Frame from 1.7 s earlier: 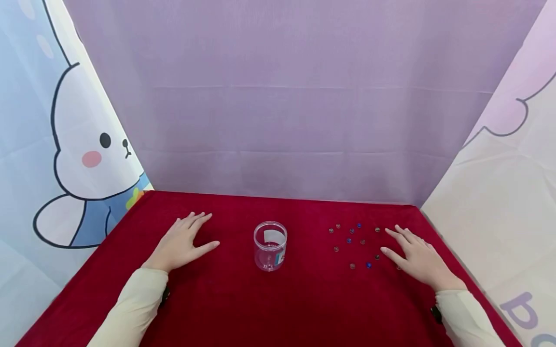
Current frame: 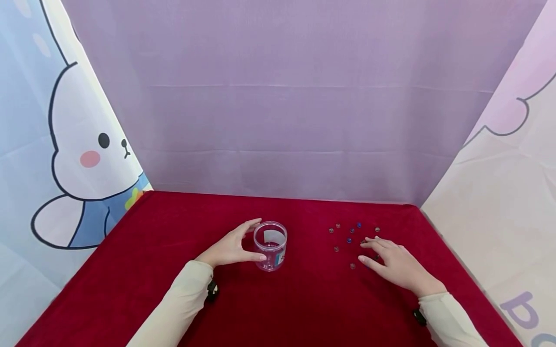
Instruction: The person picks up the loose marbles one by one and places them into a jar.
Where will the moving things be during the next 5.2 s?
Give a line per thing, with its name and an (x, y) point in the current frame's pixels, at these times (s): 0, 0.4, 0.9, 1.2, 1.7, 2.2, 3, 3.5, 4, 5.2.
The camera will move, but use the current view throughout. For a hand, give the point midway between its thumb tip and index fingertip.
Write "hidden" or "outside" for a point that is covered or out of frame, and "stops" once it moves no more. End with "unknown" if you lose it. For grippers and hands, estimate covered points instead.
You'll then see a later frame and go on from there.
reddish glass marble: (352, 266) (352, 266) (352, 266) (352, 266) (353, 265) (352, 264) (341, 252) (334, 247) (325, 241) (300, 232)
left hand: (261, 238) (266, 239) stops
right hand: (360, 253) (358, 262) (355, 268) (352, 270) (350, 270) (349, 269) (339, 256) (333, 251) (323, 245) (297, 236)

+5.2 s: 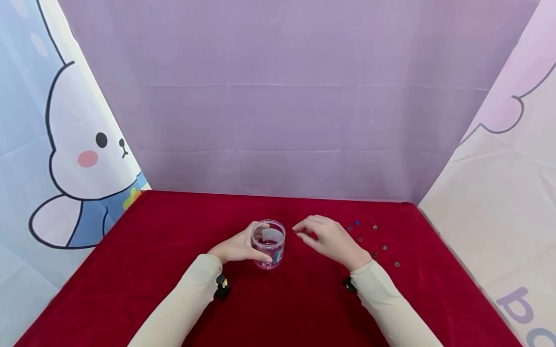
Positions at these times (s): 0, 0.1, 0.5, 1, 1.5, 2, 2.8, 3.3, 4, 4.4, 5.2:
reddish glass marble: (298, 231) (295, 231) (285, 231) (280, 231) hidden hidden hidden hidden hidden hidden hidden
right hand: (295, 236) (292, 235) (283, 235) (278, 236) (279, 236) (285, 236) (309, 238) (330, 239) (352, 247) (361, 251) (365, 261)

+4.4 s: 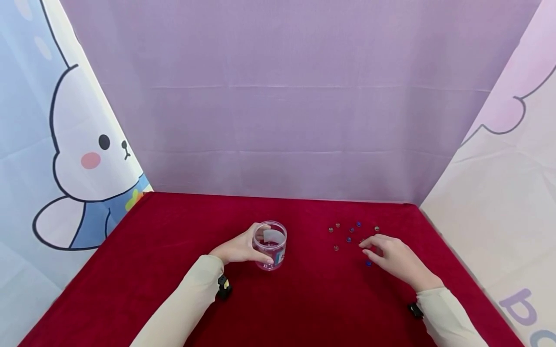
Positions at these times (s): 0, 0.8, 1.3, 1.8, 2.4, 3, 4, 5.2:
blue glass marble: (368, 264) (368, 264) (368, 264) (368, 264) (369, 264) (366, 261) (355, 256) (331, 247)
right hand: (362, 252) (367, 263) (366, 267) (365, 268) (366, 268) (363, 265) (352, 259) (328, 251)

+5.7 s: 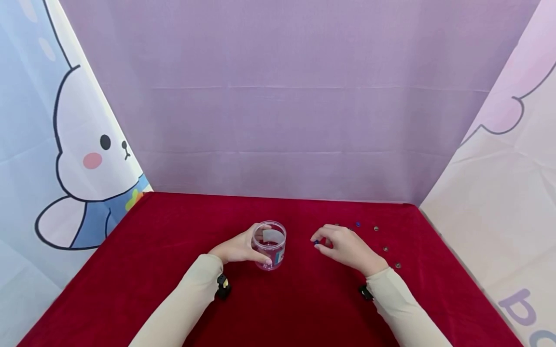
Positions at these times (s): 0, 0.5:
blue glass marble: (316, 243) (305, 240)
right hand: (313, 246) (301, 244)

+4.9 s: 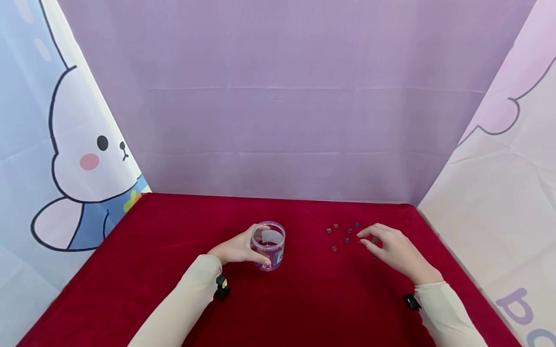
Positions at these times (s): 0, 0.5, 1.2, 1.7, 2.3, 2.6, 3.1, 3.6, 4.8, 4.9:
dark greenish glass marble: (397, 266) (397, 266) (397, 266) (397, 266) (397, 266) (398, 264) (398, 264) (399, 263) (390, 255) (389, 255)
right hand: (360, 242) (379, 246) (392, 253) (395, 264) (395, 268) (395, 267) (396, 268) (397, 266) (387, 259) (386, 258)

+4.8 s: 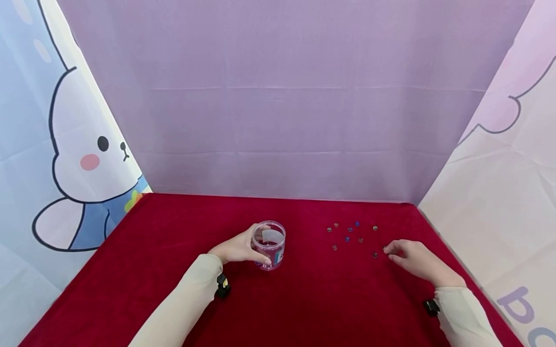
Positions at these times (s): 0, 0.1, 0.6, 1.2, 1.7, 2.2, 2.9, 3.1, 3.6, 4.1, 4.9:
dark greenish glass marble: (389, 254) (388, 254) (378, 247) (363, 242) (350, 239) (336, 236) (314, 232) (309, 232) (297, 231) (286, 233) (277, 235)
right hand: (387, 259) (386, 257) (376, 251) (361, 245) (350, 243) (335, 240) (312, 237) (306, 236) (294, 236) (284, 236) (274, 241)

